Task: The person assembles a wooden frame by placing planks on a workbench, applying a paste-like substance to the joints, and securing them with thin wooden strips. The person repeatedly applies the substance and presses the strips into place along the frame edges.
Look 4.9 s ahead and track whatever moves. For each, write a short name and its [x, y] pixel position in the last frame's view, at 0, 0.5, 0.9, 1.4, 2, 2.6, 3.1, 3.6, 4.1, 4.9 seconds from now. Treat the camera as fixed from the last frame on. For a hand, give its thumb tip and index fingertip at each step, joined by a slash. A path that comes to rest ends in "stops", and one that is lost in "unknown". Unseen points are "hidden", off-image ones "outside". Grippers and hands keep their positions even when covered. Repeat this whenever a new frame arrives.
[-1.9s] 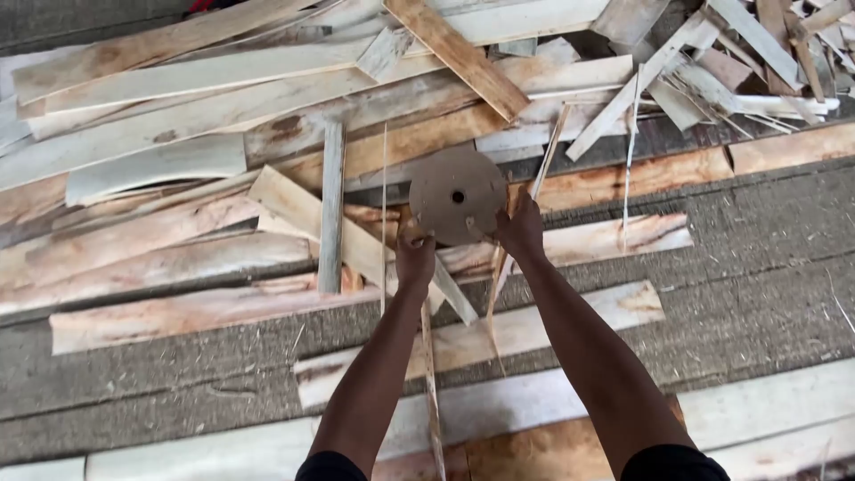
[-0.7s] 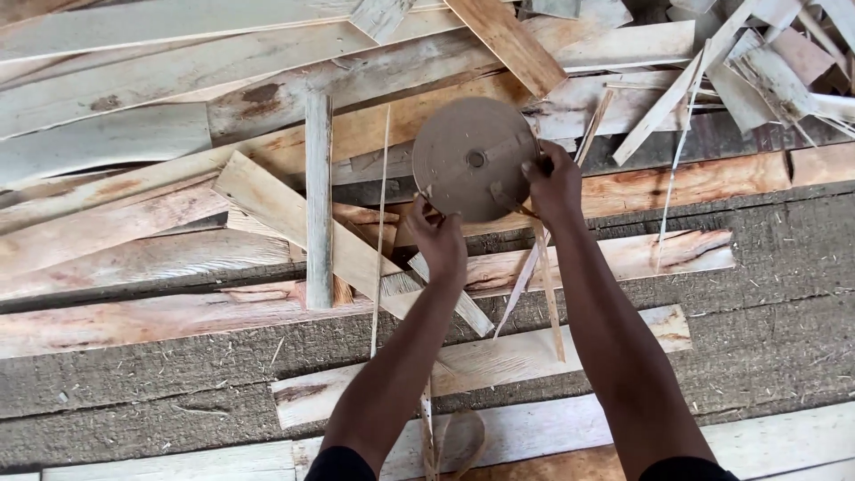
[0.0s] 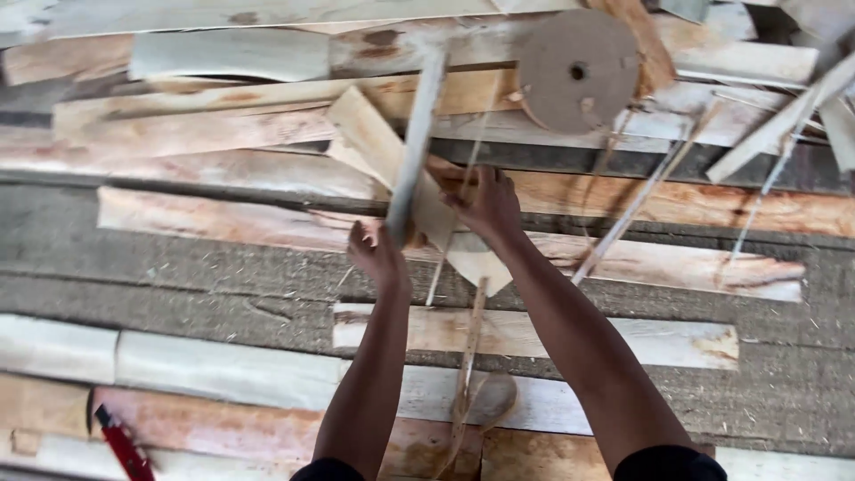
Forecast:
narrow gray wood slat: [417, 144] [398, 125] [379, 100] [352, 43] [313, 46] [313, 46] [313, 46] [313, 46] hidden hidden
thin pale wood stick: [465, 180] [426, 164] [415, 137] [396, 70] [378, 129] stops
short wide tan veneer piece: [407, 180] [376, 180] [355, 149] [298, 46] [331, 85] [331, 85] [331, 85] [331, 85] [331, 85] hidden
long pink-streaked veneer strip: [448, 249] [423, 253] [398, 222] [372, 130] [361, 101] [361, 101] [361, 101] [361, 101] hidden hidden
pinkish-tan veneer strip: [214, 131] [214, 131] [214, 131] [214, 131] [214, 131] [215, 121] [219, 112] [230, 127] stops
short pale wood scrap: hidden hidden hidden hidden [416, 179] [496, 101] [498, 90] [498, 90] hidden hidden
perforated brown tape strip: [465, 387] [465, 387] [465, 387] [465, 387] [465, 387] [465, 387] [465, 387] [465, 387] [478, 359] [317, 409]
left hand: [383, 225]/[359, 223] [393, 223]/[389, 220] [370, 207]/[346, 202] [331, 149]/[326, 152] [341, 187]/[330, 185] [322, 132]/[307, 135] [326, 125]/[315, 125] [398, 214]/[396, 218] [471, 353]/[465, 336] [274, 391]/[268, 380]
right hand: [451, 198]/[476, 166] [398, 222]/[426, 198] [385, 195]/[401, 164] [340, 87]/[370, 23] [392, 198]/[422, 175] [442, 100]/[479, 70] [395, 137]/[393, 102] [538, 218]/[570, 217] [497, 361]/[508, 353] [509, 453]/[511, 440]

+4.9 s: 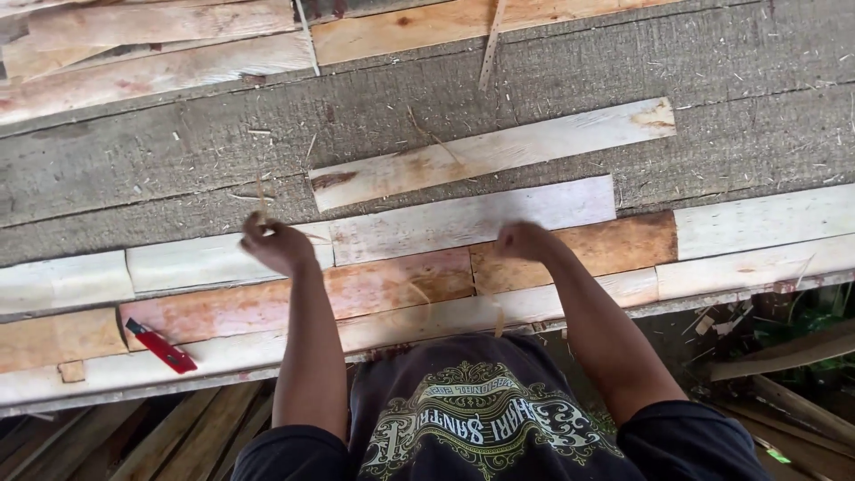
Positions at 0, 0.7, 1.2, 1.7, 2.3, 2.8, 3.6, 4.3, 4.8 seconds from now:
pale veneer strip with stained ends: [494, 152] [496, 152] [495, 151] [499, 169] [479, 171] [467, 175] [467, 163] stops
perforated brown tape strip: [314, 238] [361, 267] [361, 267] [361, 267] [361, 267] [361, 267] [342, 258] [337, 253] [335, 250]
left hand: [270, 227]/[262, 217] [341, 196]/[315, 186] [339, 195]/[318, 184] [339, 198]/[321, 190] [269, 209]/[284, 204] [259, 215]/[276, 211] [274, 276]/[288, 274] [323, 283]/[320, 267] [334, 285]/[319, 261]
right hand: [499, 256]/[499, 250] [463, 157]/[467, 154] [469, 169]/[450, 113] [482, 189]/[474, 150] [463, 192]/[453, 158] [450, 198]/[437, 168] [371, 277]/[371, 262] [371, 269]/[363, 261] [370, 260]/[363, 252]

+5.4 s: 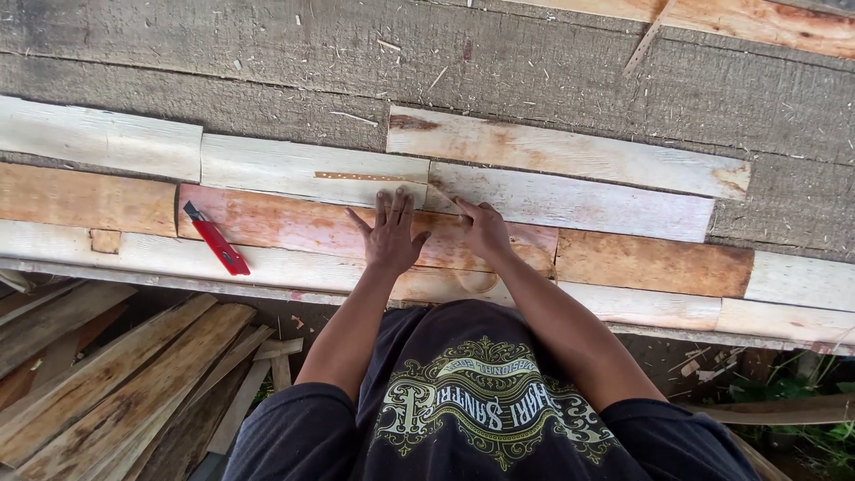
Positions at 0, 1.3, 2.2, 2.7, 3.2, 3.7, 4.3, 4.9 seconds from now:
perforated brown tape strip: [444, 196] [454, 256] [305, 305] [186, 276] [251, 158] [184, 82] [199, 114] [190, 118]
white veneer strip: [100, 139] [100, 139] [100, 139] [100, 139] [100, 139] [102, 135] [153, 143] [154, 146]
left hand: [429, 234]/[411, 196] [434, 226]/[440, 236] [275, 264]/[301, 227] [104, 252]/[128, 226] [8, 193]/[25, 173] [50, 131]/[29, 107] [18, 100]/[33, 87] [20, 107]/[26, 95]
right hand: [463, 215]/[459, 197] [457, 254]/[455, 261] [342, 268]/[335, 241] [265, 259]/[275, 262] [308, 155]/[301, 161] [242, 91]/[231, 79] [233, 138]/[246, 134] [230, 139]/[237, 140]

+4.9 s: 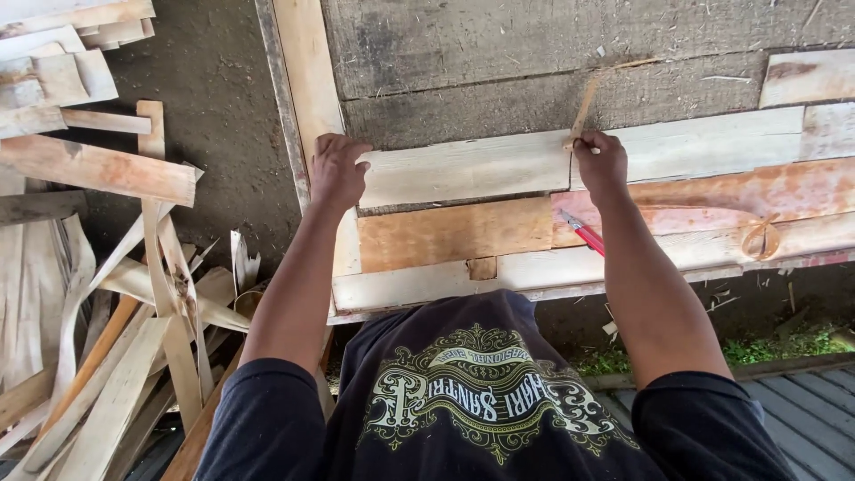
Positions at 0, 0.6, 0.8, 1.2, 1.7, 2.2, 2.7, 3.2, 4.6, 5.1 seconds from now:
perforated brown tape strip: [577, 131] [568, 130] [567, 130] [567, 131] [568, 131] [565, 130] [565, 127] [567, 129] [489, 237] [484, 260]
left hand: [367, 164]/[369, 150] [373, 175]/[369, 155] [376, 176]/[371, 155] [375, 178]/[370, 156] [374, 178]/[370, 159] [368, 177]/[367, 160] [389, 201]/[369, 154] [387, 208]/[369, 158] [462, 193]/[480, 185] [436, 181]/[450, 176]
right hand: [576, 142]/[579, 142] [570, 141]/[570, 130] [570, 141]/[571, 130] [571, 141]/[571, 131] [572, 139]/[573, 130] [569, 142]/[569, 132] [569, 143]/[569, 133] [572, 139]/[572, 128] [495, 238]/[493, 231] [505, 275]/[501, 269]

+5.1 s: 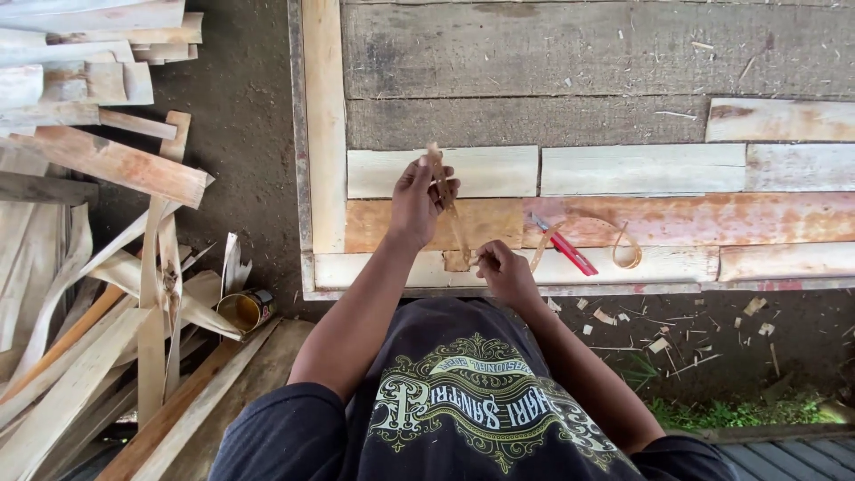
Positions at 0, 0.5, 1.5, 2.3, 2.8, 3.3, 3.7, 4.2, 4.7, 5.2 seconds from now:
perforated brown tape strip: [462, 240] [385, 187] [389, 24] [436, 49] [433, 137] [432, 138] [437, 158] [349, 49] [341, 33] [341, 29]
plastic cup with yellowish paste: hidden hidden outside [413, 12] [431, 105] stops
left hand: [425, 160]/[438, 159] [352, 118]/[379, 140] outside [402, 61]/[402, 56] [413, 158]/[430, 112] [413, 157]/[430, 120] [416, 150]/[432, 118] [316, 74]/[298, 34] [306, 21]/outside [322, 14]/outside
right hand: [482, 262]/[478, 256] [413, 182]/[400, 179] [389, 25]/[380, 36] [433, 58]/[427, 61] [429, 142]/[424, 155] [429, 136]/[421, 152] [431, 159]/[422, 176] [331, 20]/[332, 39] stops

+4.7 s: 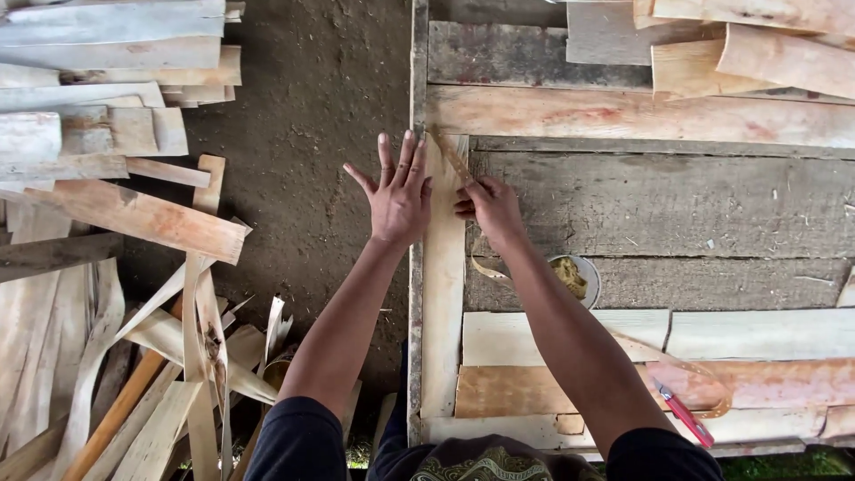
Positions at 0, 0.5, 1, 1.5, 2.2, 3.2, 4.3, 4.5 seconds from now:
perforated brown tape strip: [470, 194] [470, 189] [469, 185] [470, 190] [489, 231] [498, 229] [546, 302] [583, 351]
left hand: [430, 178]/[424, 139] [452, 173]/[446, 138] [456, 166]/[449, 133] [460, 174]/[451, 138] [467, 197]/[450, 139] [464, 203]/[455, 141] [477, 217]/[466, 173] [500, 258]/[506, 227]
right hand: [467, 181]/[460, 191] [466, 177]/[459, 190] [468, 176]/[460, 189] [469, 178]/[461, 191] [477, 176]/[475, 191] [499, 169]/[498, 184] [554, 289]/[540, 296] [596, 333]/[583, 323]

